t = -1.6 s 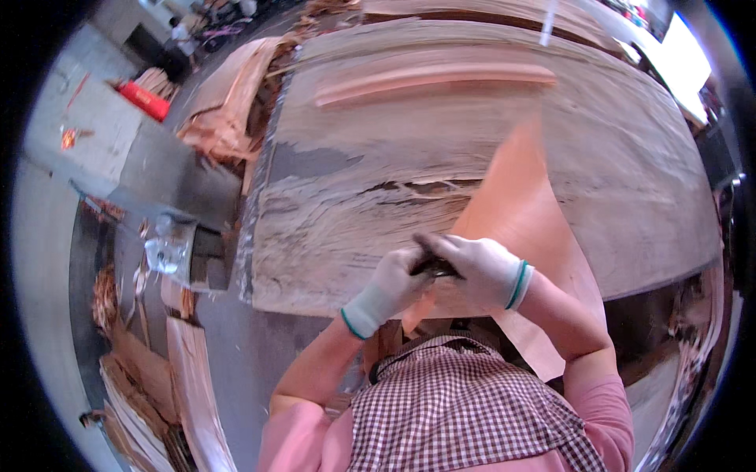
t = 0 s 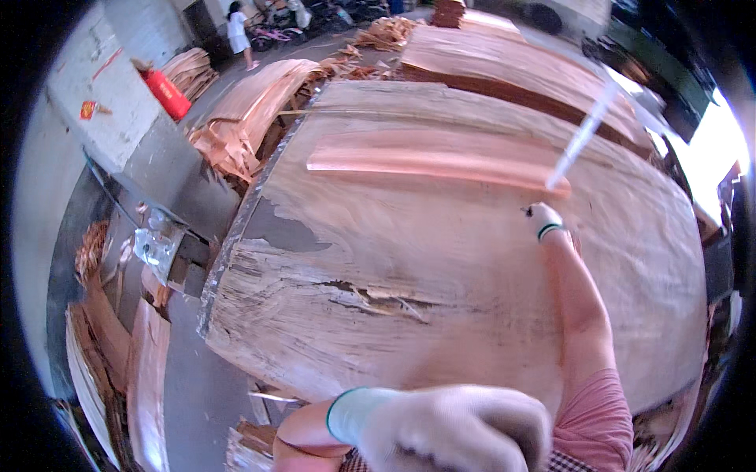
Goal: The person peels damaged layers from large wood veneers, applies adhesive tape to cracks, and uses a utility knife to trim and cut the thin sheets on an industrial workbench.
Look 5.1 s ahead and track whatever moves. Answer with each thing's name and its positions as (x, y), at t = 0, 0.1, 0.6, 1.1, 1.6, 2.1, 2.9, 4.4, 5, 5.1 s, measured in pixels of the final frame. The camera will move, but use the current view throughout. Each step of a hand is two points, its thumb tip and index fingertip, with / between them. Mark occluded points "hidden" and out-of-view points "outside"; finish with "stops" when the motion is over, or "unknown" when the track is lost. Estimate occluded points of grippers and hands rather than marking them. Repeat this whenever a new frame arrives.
wide pink veneer sheet: (437, 159) (437, 159) (414, 207) (394, 291) (385, 296) (395, 156) (400, 257) (404, 249) (403, 244) (403, 243)
black utility knife: (527, 211) (509, 197) (461, 258) (430, 251) (432, 245) (493, 239) (440, 326) (450, 328) (453, 328) (444, 328)
left hand: outside (437, 352)/(457, 342) (345, 332)/(345, 318) (377, 334)/(377, 311) (325, 280)/(323, 249) (224, 182)/(232, 156) (287, 291)/(299, 275) (303, 295)/(311, 278) stops
right hand: (526, 215)/(528, 216) (501, 200)/(502, 199) (439, 262)/(438, 243) (434, 254)/(426, 241) (444, 249)/(445, 244) (479, 247)/(487, 230) (427, 327)/(433, 317) (442, 329)/(446, 323) (446, 330)/(450, 324) (439, 330)/(444, 322)

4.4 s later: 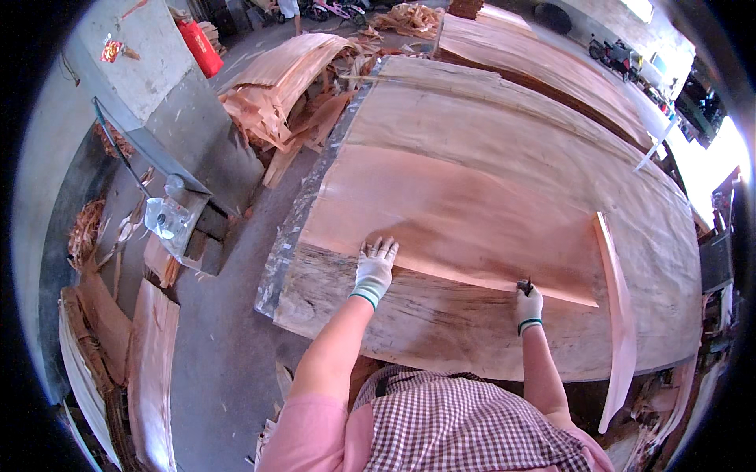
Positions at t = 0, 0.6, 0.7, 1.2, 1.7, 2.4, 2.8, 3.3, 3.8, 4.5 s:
wide pink veneer sheet: (455, 222) (452, 217) (451, 216) (453, 227) (453, 243) (456, 272) stops
black utility knife: (526, 287) (529, 287) (522, 286) (516, 290) (521, 276) (410, 166) (351, 147) (545, 213) (567, 241) (576, 319)
left hand: (387, 261)/(395, 243) (394, 255)/(405, 237) (388, 259)/(397, 242) (388, 262)/(398, 243) (399, 255)/(392, 229) (376, 171)/(364, 157) (374, 168)/(359, 154) (387, 164)/(373, 149) (523, 222)/(517, 200) (566, 266)/(563, 246)
right hand: (520, 288)/(521, 283) (523, 289)/(525, 283) (518, 288)/(521, 282) (518, 296)/(519, 287) (530, 283)/(528, 280) (412, 171)/(417, 172) (363, 150)/(367, 151) (545, 218)/(551, 218) (573, 250)/(574, 251) (580, 326)/(582, 327)

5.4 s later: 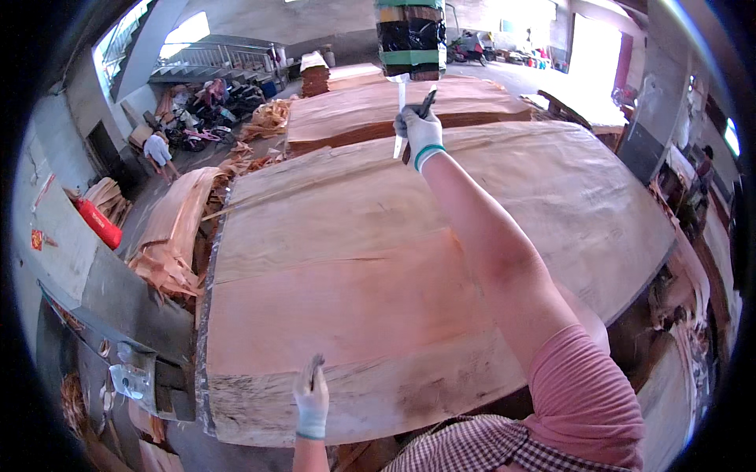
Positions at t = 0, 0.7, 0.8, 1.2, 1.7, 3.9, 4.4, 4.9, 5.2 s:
wide pink veneer sheet: (348, 309) (348, 309) (348, 309) (348, 309) (348, 309) (283, 331) (275, 302) (290, 300) (263, 298)
black utility knife: (422, 116) (462, 305) (479, 292) (364, 312) (282, 335) (269, 311) (329, 310) (482, 324) (471, 347)
white perforated tape strip: (400, 118) (414, 259) (402, 276) (351, 320) (272, 329) (262, 310) (324, 296) (490, 284) (467, 317)
tapered pink veneer offcut: hidden hidden hidden hidden hidden (280, 264) (279, 243) (292, 240) (288, 245)
left hand: (319, 368)/(319, 356) (395, 217)/(403, 211) (366, 228)/(375, 223) (290, 268)/(327, 260) (242, 322)/(266, 327) (169, 295)/(170, 296) (273, 300)/(271, 284) (325, 317)/(328, 303) (302, 301)/(308, 290)
right hand: (402, 112)/(401, 111) (453, 284)/(444, 296) (463, 275)/(456, 282) (362, 301)/(352, 314) (268, 329)/(266, 332) (259, 306)/(256, 308) (322, 300)/(320, 299) (473, 307)/(478, 298) (474, 324)/(473, 319)

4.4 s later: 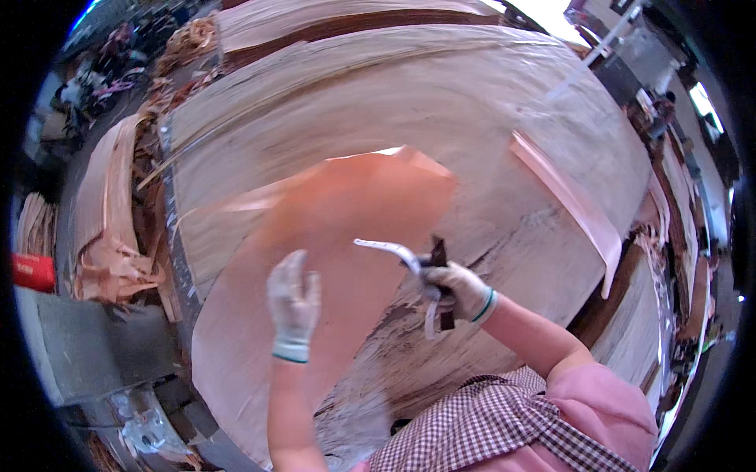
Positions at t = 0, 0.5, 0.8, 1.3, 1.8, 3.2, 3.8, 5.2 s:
wide pink veneer sheet: (319, 283) (330, 266) (314, 291) (441, 337) (478, 330) stops
black utility knife: (442, 281) (599, 263) (576, 282) (607, 276) (555, 281) (575, 283) (624, 284) (603, 327)
white perforated tape strip: (404, 255) (592, 220) (558, 248) (606, 242) (550, 249) (568, 253) (606, 267) (564, 314)
tapered pink veneer offcut: (295, 185) (306, 174) (321, 186) (496, 238) (497, 235) (225, 313) stops
left hand: (314, 279)/(302, 255) (384, 275)/(384, 254) (375, 273)/(380, 253) (507, 356)/(505, 341) (476, 234)/(491, 211) (491, 265)/(474, 220) (536, 297)/(531, 275) (575, 297)/(575, 293)
right hand: (429, 269)/(415, 266) (594, 248)/(588, 236) (579, 260)/(572, 253) (610, 260)/(607, 250) (556, 266)/(550, 258) (578, 269)/(573, 261) (623, 281)/(614, 276) (603, 333)/(596, 334)

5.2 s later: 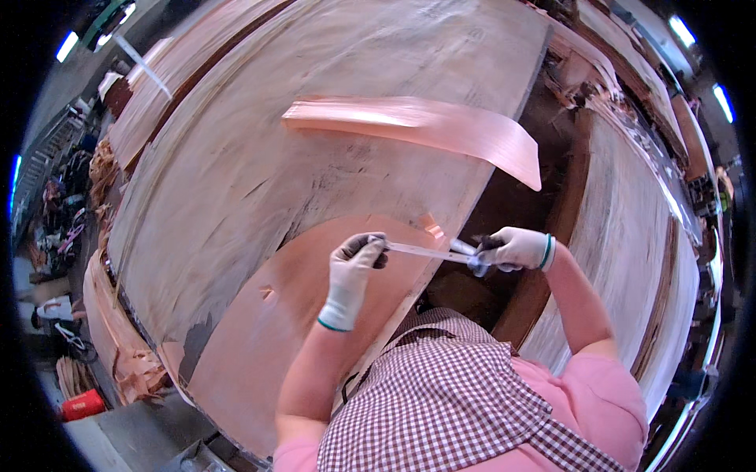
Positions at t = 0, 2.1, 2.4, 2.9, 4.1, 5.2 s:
black utility knife: (484, 248) (313, 189) (324, 191) (327, 161) (405, 172) (365, 190)
white perforated tape strip: (425, 251) (486, 330) stops
left hand: (379, 240)/(383, 235) (321, 226)/(283, 199) (321, 224)/(287, 200) (323, 222)/(291, 202) (296, 215)/(291, 200) (297, 228)/(297, 213)
right hand: (483, 256)/(479, 259) (334, 193)/(331, 190) (347, 187)/(339, 186) (339, 162)/(344, 160) (396, 155)/(395, 166) (363, 196)/(357, 186)

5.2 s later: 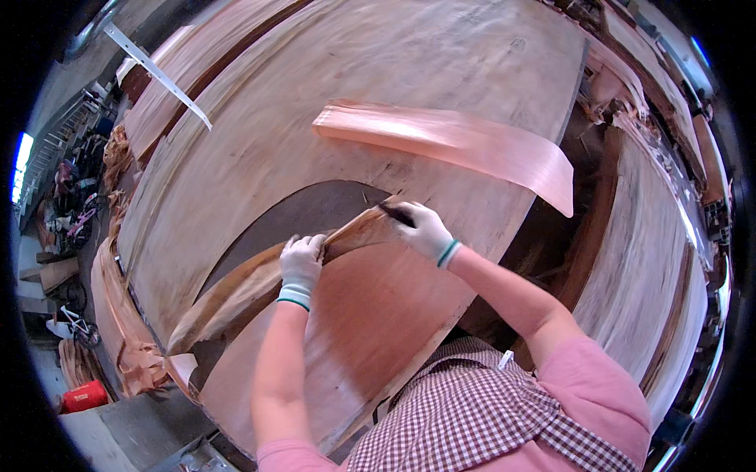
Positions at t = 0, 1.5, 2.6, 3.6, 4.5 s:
black utility knife: (398, 216) (441, 217) (436, 208) (431, 228) (378, 244)
cracked brown veneer piece: (266, 274) outside (222, 447) hidden hidden
left hand: (321, 250)/(321, 234) (230, 441)/(242, 446) (225, 419)/(234, 415) (190, 430)/(183, 432) (269, 346)/(242, 320)
right hand: (396, 223)/(390, 211) (429, 221)/(429, 219) (444, 215)/(444, 210) (427, 238)/(428, 234) (387, 254)/(385, 234)

